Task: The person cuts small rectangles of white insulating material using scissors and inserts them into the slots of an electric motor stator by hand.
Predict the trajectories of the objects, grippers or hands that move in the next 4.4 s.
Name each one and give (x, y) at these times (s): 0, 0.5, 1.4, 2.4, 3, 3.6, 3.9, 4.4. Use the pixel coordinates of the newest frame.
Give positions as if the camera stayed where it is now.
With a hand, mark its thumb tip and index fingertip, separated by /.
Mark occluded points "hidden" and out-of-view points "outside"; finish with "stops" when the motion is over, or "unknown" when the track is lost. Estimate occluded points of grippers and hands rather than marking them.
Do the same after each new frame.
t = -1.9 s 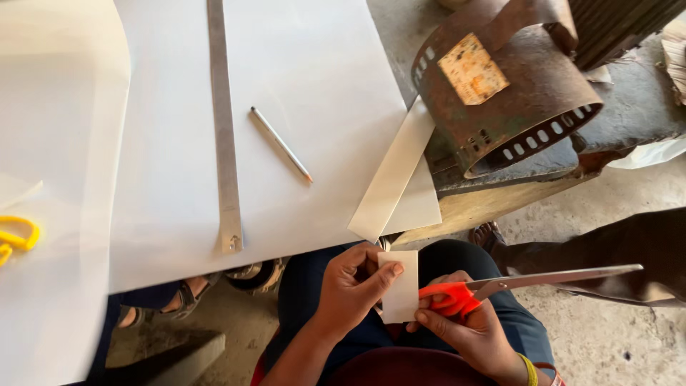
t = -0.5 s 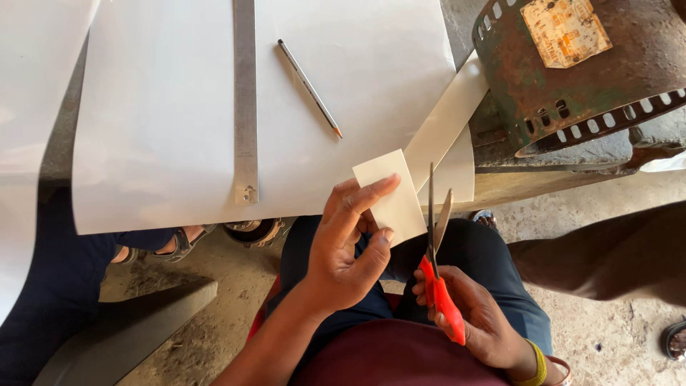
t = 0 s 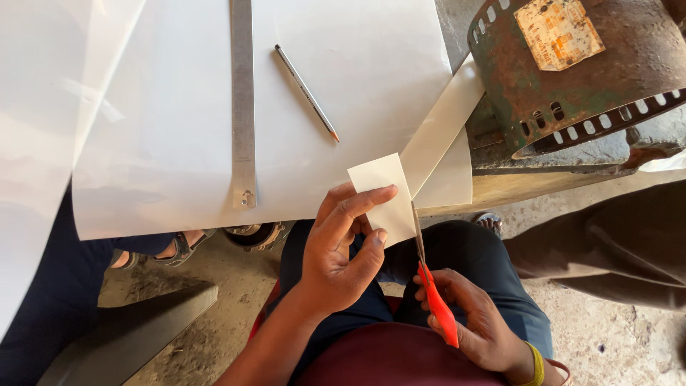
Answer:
red-handled scissors: (422, 261) (422, 261) (426, 262) (431, 256) (432, 248) (437, 248) stops
small white insulation rectangle: (384, 200) (382, 202) (379, 201) (394, 210) (405, 219) (415, 228) (423, 234) (426, 238)
left hand: (378, 235)/(388, 192) (379, 235)/(389, 193) (376, 236)/(384, 194) (384, 241)/(400, 204) (392, 247)/(409, 213) (398, 256)/(422, 221) (407, 260)/(429, 229) (409, 266)/(434, 234)
right hand: (432, 320)/(419, 280) (432, 320)/(419, 278) (432, 319)/(423, 283) (433, 311)/(427, 287) (433, 306)/(426, 280) (435, 302)/(427, 277) stops

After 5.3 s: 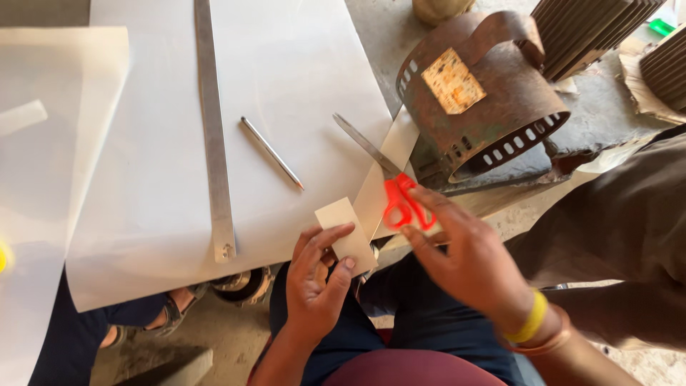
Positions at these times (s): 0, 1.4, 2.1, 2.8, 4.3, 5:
small white insulation rectangle: (345, 236) (403, 280) (491, 185) (463, 166) (475, 159) (465, 159)
left hand: (346, 261)/(349, 228) (374, 286)/(375, 260) (391, 319)/(392, 285) (366, 302)/(362, 276) (365, 298)/(359, 276) (367, 296)/(360, 272)
right hand: (409, 230)/(413, 190) (401, 301)/(405, 255) (479, 187)/(495, 164) (458, 168)/(465, 158) (462, 152)/(471, 144) (458, 156)/(466, 142)

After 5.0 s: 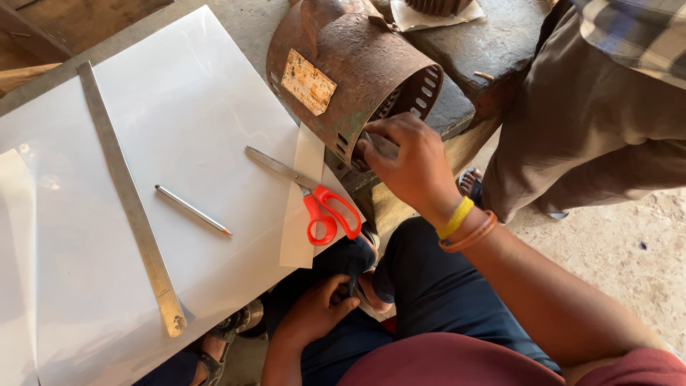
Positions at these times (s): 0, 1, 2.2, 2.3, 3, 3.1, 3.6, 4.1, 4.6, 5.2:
red-handled scissors: (305, 183) (305, 183) (305, 183) (305, 183) (305, 183) (305, 183) (316, 227) (334, 252) (327, 198) (319, 194)
small white insulation rectangle: (377, 145) (386, 141) (374, 223) (357, 292) (284, 282) (275, 283) (269, 281) (271, 274) (334, 272) (363, 266)
long white insulation strip: (302, 196) (302, 196) (302, 196) (302, 196) (302, 196) (302, 196) (302, 196) (302, 196) (318, 189) (333, 187)
left hand: (358, 303)/(348, 278) (360, 300)/(350, 279) (368, 300)/(365, 287) (368, 293)/(368, 281) (284, 290)/(281, 272) (277, 290)/(275, 274) (273, 292)/(282, 285) (275, 287)/(288, 281) (334, 282)/(338, 263) (370, 267)/(367, 252)
right hand: (368, 145)/(372, 127) (374, 142)/(375, 126) (405, 227)/(398, 236) (382, 296)/(383, 290) (326, 285)/(311, 257) (326, 273)/(305, 253) (381, 252)/(369, 241) (357, 304)/(344, 290) (340, 253)/(330, 230) (338, 250)/(324, 223)

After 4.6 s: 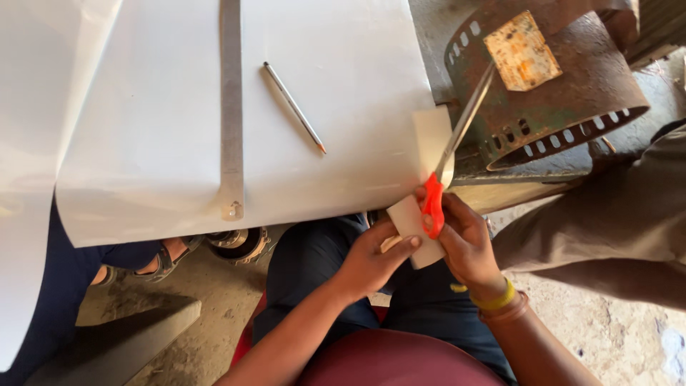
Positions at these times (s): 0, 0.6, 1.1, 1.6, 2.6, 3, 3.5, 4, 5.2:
red-handled scissors: (443, 163) (450, 154) (580, 219) (491, 239) (403, 253) (404, 253) (405, 251) (404, 248) (405, 241)
small white insulation rectangle: (416, 231) (436, 240) (420, 174) (386, 195) (365, 182) (369, 183) (367, 182) (366, 182) (374, 202)
long white insulation strip: (434, 150) (430, 157) (422, 174) (390, 116) stops
left hand: (416, 239)/(421, 224) (443, 244)/(446, 230) (435, 186)/(430, 187) (400, 217)/(400, 198) (365, 202)/(374, 198) (368, 203)/(376, 196) stops
right hand: (430, 217)/(424, 192) (446, 213)/(438, 182) (554, 302)/(549, 251) (479, 303)/(459, 269) (415, 307)/(403, 284) (413, 305)/(406, 281) (414, 305)/(407, 279) (414, 304)/(408, 279) (412, 299)/(406, 275)

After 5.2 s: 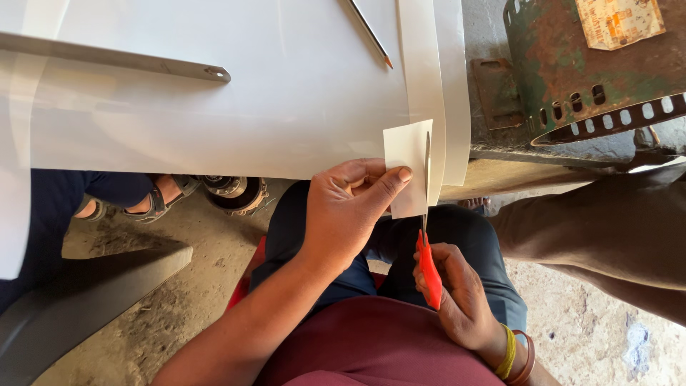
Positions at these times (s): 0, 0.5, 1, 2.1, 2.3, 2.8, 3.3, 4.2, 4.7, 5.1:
red-handled scissors: (426, 220) (424, 220) (427, 219) (437, 211) (435, 208) (438, 209) (471, 122) (466, 116) stops
small white insulation rectangle: (407, 169) (403, 183) (405, 187) (419, 205) (416, 205) (416, 202) (412, 194) (568, 202) (590, 151) (584, 155)
left hand: (405, 173)/(407, 168) (403, 174)/(407, 170) (404, 177)/(407, 176) (421, 194)/(424, 198) (420, 194)/(421, 196) (418, 194)/(422, 190) (406, 180)/(413, 181) (454, 249)/(463, 235) (395, 247)/(391, 225) (395, 246)/(388, 225)
right hand: (425, 281)/(419, 255) (421, 281)/(416, 253) (422, 278)/(418, 249) (428, 270)/(423, 242) (428, 270)/(423, 243) (426, 264)/(425, 239) (494, 200)/(504, 156) (536, 203)/(562, 191) (574, 144)/(607, 127) (567, 138)/(585, 127)

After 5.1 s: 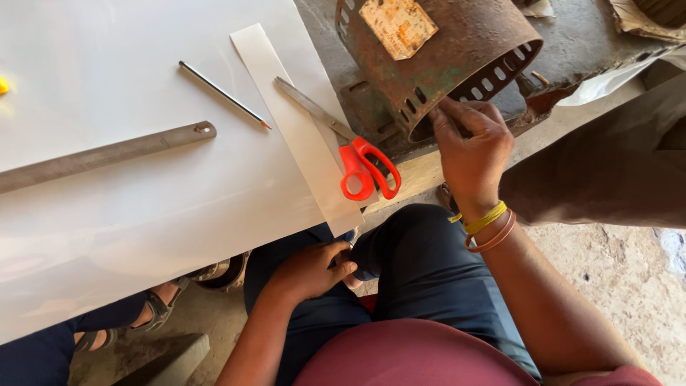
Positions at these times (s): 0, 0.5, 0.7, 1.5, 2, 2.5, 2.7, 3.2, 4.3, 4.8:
small white insulation rectangle: (456, 121) (451, 122) (449, 123) (442, 124) (441, 118) (439, 111) (439, 108) hidden (454, 121) (449, 116)
right hand: (434, 113)/(443, 97) (434, 102)/(442, 95) (429, 96)/(440, 85) (432, 112)/(441, 106) (426, 104)/(443, 104) (435, 106)/(444, 99) (431, 111)/(441, 97) (434, 110)/(443, 99) stops

